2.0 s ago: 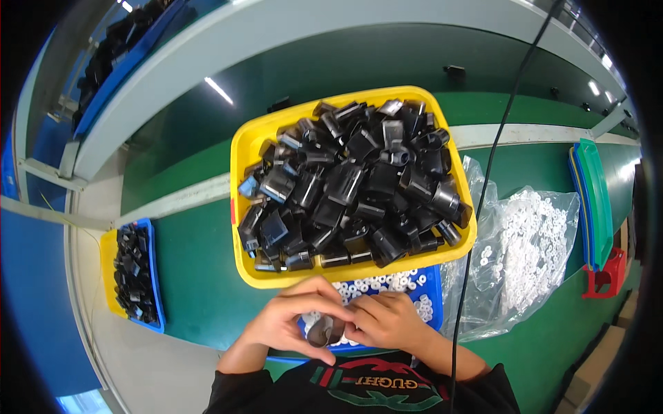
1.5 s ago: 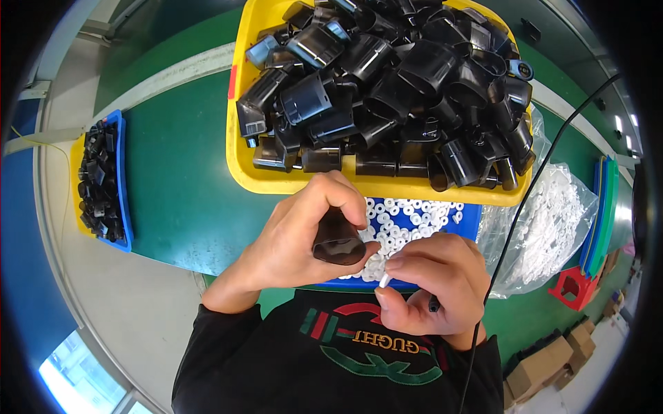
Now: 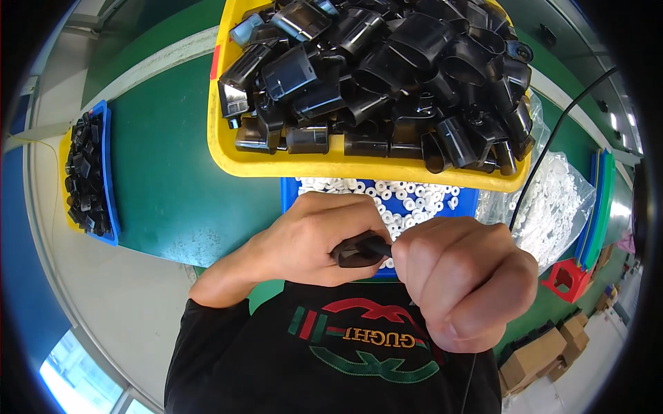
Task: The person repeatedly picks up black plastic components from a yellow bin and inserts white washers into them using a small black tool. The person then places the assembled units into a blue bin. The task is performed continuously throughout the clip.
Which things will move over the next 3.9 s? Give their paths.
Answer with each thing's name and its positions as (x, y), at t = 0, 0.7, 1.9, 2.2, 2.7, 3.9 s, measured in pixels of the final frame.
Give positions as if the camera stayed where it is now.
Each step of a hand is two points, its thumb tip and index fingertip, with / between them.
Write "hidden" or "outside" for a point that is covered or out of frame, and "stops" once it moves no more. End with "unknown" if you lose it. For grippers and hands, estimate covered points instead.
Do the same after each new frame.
black plastic housing: (359, 250) (359, 251) (368, 245) (367, 252) (331, 228) (540, 21)
small black rod tool: (381, 248) hidden (368, 248) (421, 238) (467, 228) (449, 218)
left hand: (374, 264)/(380, 239) (379, 261)/(370, 234) (378, 271)/(377, 236) (376, 273)/(376, 237) (358, 265)/(366, 223) outside
right hand: (414, 341)/(454, 332) (375, 314)/(401, 311) (389, 339)/(432, 338) (384, 330)/(397, 315) (542, 250)/(532, 255) (378, 214)/(389, 213)

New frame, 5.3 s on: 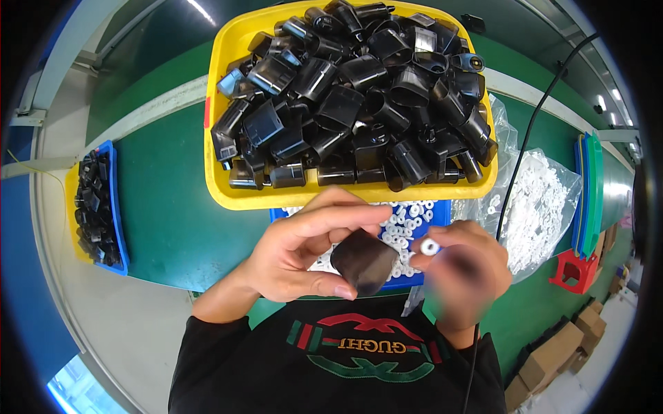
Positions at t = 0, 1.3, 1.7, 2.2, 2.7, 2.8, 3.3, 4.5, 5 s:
black plastic housing: (364, 262) (379, 235) (381, 240) (351, 268) (355, 265) (362, 260) (364, 280) (369, 268) (352, 275)
small black rod tool: hidden (431, 273) (436, 277) (434, 267) (376, 275) (435, 299) (436, 308) (434, 293) (425, 239)
white washer: (429, 246) (381, 234) (373, 242) (364, 251) (356, 258) (364, 253) hidden hidden hidden
left hand: (356, 307)/(378, 220) (372, 273)/(348, 211) (372, 263)/(375, 205) (373, 276)/(377, 259) (370, 291)/(384, 265) (379, 277)/(393, 250) (379, 293)/(391, 201) (376, 301)/(394, 226) (366, 277)/(371, 259)
right hand: (403, 263)/(428, 232) (384, 264)/(401, 228) (385, 266)/(397, 230) (480, 334)/(492, 339) (439, 381)/(458, 362) (495, 412)/(498, 388) (376, 294)/(384, 255) (380, 283)/(385, 250) (407, 322)/(414, 283)

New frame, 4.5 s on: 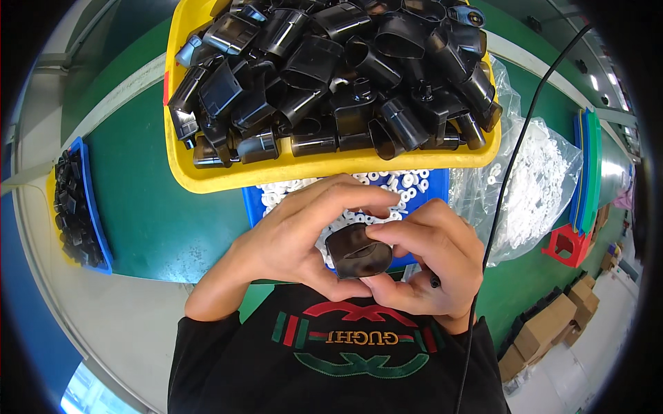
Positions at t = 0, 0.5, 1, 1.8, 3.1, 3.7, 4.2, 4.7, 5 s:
black plastic housing: (358, 252) (340, 258) (345, 244) (337, 235) (315, 241) (250, 251) hidden outside outside
small black rod tool: (435, 279) (427, 221) (365, 251) hidden (349, 265) (438, 195) (423, 187) (420, 187) (418, 187)
left hand: (367, 286)/(386, 201) (356, 259)/(359, 240) (358, 261)/(357, 238) (352, 259)/(353, 233) (329, 251)/(318, 235) (268, 265)/(267, 237) (125, 116)/(104, 115) (198, 4)/outside outside
right hand: (371, 267)/(376, 231) (405, 321)/(415, 280) (458, 353)/(440, 327) (496, 280)/(424, 309) (506, 365)/(456, 350) (357, 207)/(360, 193) (338, 206)/(348, 197) (347, 214)/(352, 208) (347, 214)/(355, 212)

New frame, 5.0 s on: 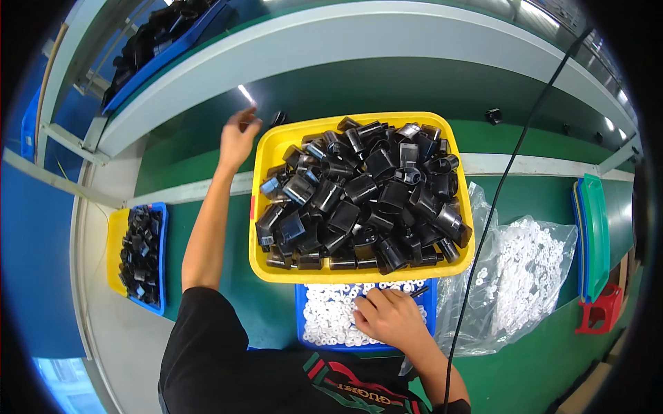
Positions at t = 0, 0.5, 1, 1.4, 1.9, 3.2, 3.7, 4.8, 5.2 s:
black plastic housing: (270, 216) (270, 216) (273, 219) (260, 225) (303, 279) (348, 322) (347, 322) stops
small black rod tool: (417, 293) (417, 292) (424, 291) (426, 297) (423, 296) (377, 345) (361, 332) (330, 315) (331, 318)
left hand: (262, 124)/(257, 111) (270, 224)/(263, 198) (274, 233)/(271, 203) (253, 236)/(253, 197) (271, 275)/(304, 228) (361, 336)/(363, 311) (361, 328)/(359, 313) (356, 328)/(353, 311) (362, 329)/(354, 315)
right hand: (365, 311)/(370, 309) (365, 311)/(369, 312) (369, 305)/(372, 305) (371, 306)/(364, 299) (371, 310)/(370, 303) (348, 340)/(357, 308) (393, 376)/(413, 385) (331, 353)/(358, 357) (330, 359)/(363, 368)

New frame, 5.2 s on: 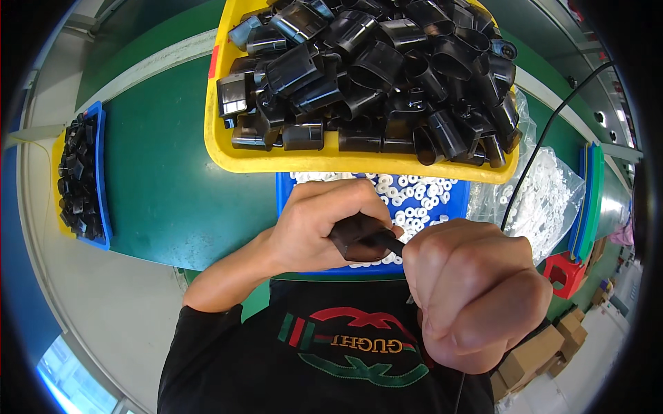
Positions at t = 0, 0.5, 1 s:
black plastic housing: (362, 238) (362, 233) (325, 228)
small black rod tool: (392, 243) (443, 236) (477, 230)
left hand: (390, 248)/(381, 227) (379, 245)/(382, 220) (359, 262)/(343, 216)
right hand: (417, 343)/(457, 340) (374, 299)/(421, 312) (442, 287)/(454, 286)

